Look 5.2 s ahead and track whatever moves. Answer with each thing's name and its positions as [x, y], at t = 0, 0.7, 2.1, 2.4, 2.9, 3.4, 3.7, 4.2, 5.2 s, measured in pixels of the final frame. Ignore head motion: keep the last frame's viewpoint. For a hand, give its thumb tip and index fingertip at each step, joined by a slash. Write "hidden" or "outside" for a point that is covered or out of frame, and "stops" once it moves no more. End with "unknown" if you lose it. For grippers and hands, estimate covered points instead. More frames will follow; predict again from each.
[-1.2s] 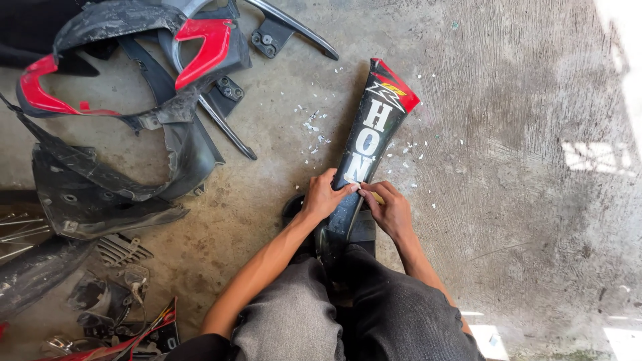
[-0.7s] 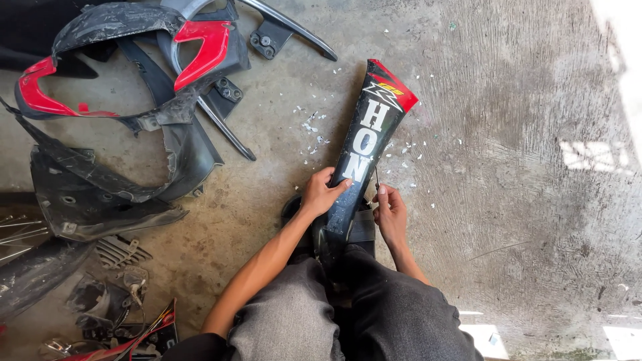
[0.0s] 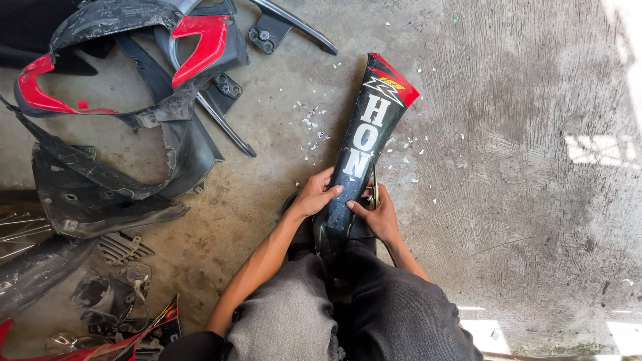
left hand: [343, 188]/[343, 166] [341, 189]/[342, 167] [359, 187]/[338, 144] [359, 187]/[347, 144] [361, 184]/[350, 141] [361, 182]/[351, 140] [361, 181]/[351, 140] [363, 179]/[351, 141] [365, 185]/[349, 140]
right hand: [346, 205]/[363, 186] [350, 188]/[365, 192] [366, 193]/[364, 191] [365, 193]/[364, 190] [365, 190]/[363, 186] [362, 192]/[361, 188] [361, 193]/[361, 188] [365, 188]/[364, 184] [368, 191]/[367, 187]

